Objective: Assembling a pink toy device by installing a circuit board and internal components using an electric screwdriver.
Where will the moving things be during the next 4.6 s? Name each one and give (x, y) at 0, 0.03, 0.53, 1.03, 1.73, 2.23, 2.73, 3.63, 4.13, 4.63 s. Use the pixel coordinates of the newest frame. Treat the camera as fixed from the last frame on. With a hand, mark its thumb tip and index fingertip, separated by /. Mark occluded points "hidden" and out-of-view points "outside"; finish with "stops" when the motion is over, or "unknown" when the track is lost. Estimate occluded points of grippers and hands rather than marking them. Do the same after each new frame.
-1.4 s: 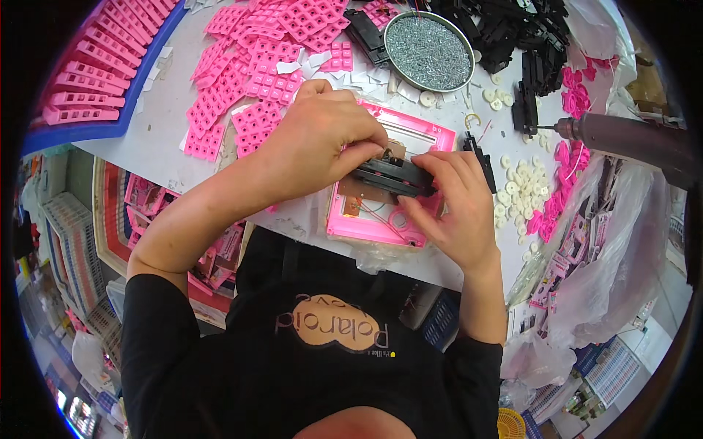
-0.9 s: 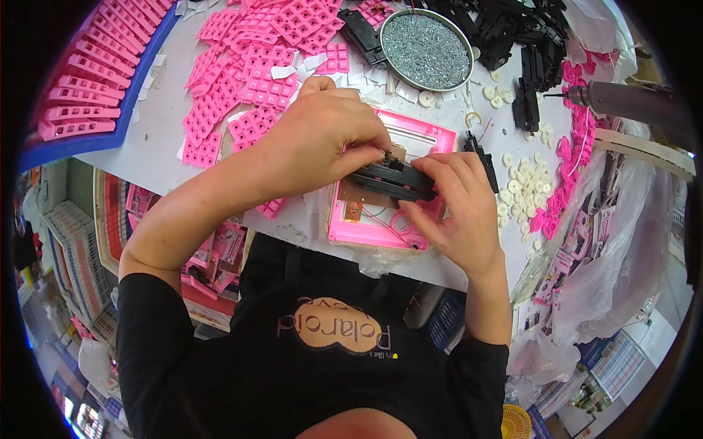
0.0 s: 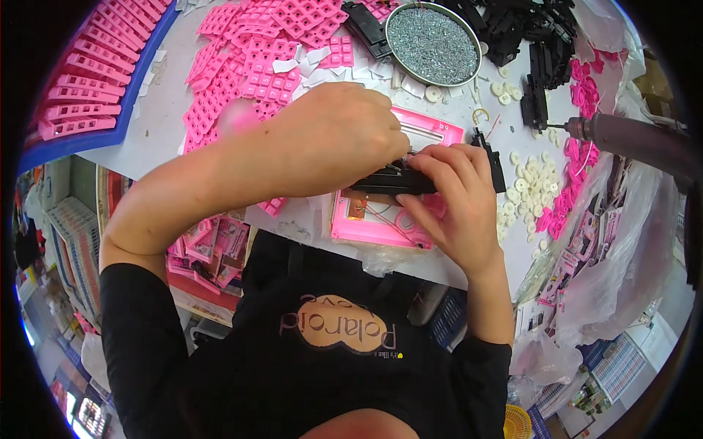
gray electric screwdriver: (635, 139) (635, 139) (635, 139) (635, 139) (635, 139) (635, 139) (618, 147) (608, 208) (569, 207) (590, 210)
black plastic mechanism assembly: (394, 180) (394, 180) (392, 179) (386, 175) (380, 175) (391, 175) (392, 176) (414, 184) (400, 173) (394, 173)
left hand: (371, 163)/(378, 153) (370, 163)/(377, 153) (369, 159)/(377, 150) (382, 153)/(379, 140) (376, 150)/(369, 141) (376, 150)/(377, 143) (379, 152)/(383, 141) (415, 166)/(413, 148) (364, 196)/(376, 159) (370, 197)/(374, 162)
right hand: (410, 198)/(417, 160) (410, 198)/(416, 160) (406, 196)/(404, 158) (413, 197)/(401, 164) (408, 197)/(401, 166) unknown

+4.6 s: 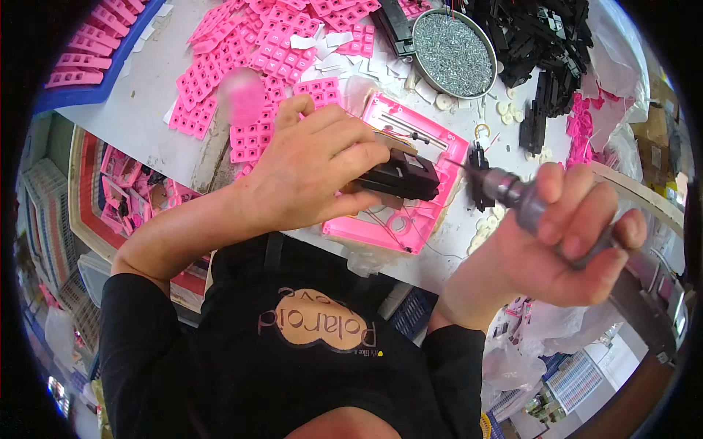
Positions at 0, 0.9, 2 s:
gray electric screwdriver: (588, 244) (647, 158) (647, 158)
left hand: (367, 195)/(381, 160) (364, 146)/(376, 138) (356, 185)/(389, 148)
right hand: (615, 271)/(625, 233) (402, 197)/(410, 156) (403, 197)/(400, 158)

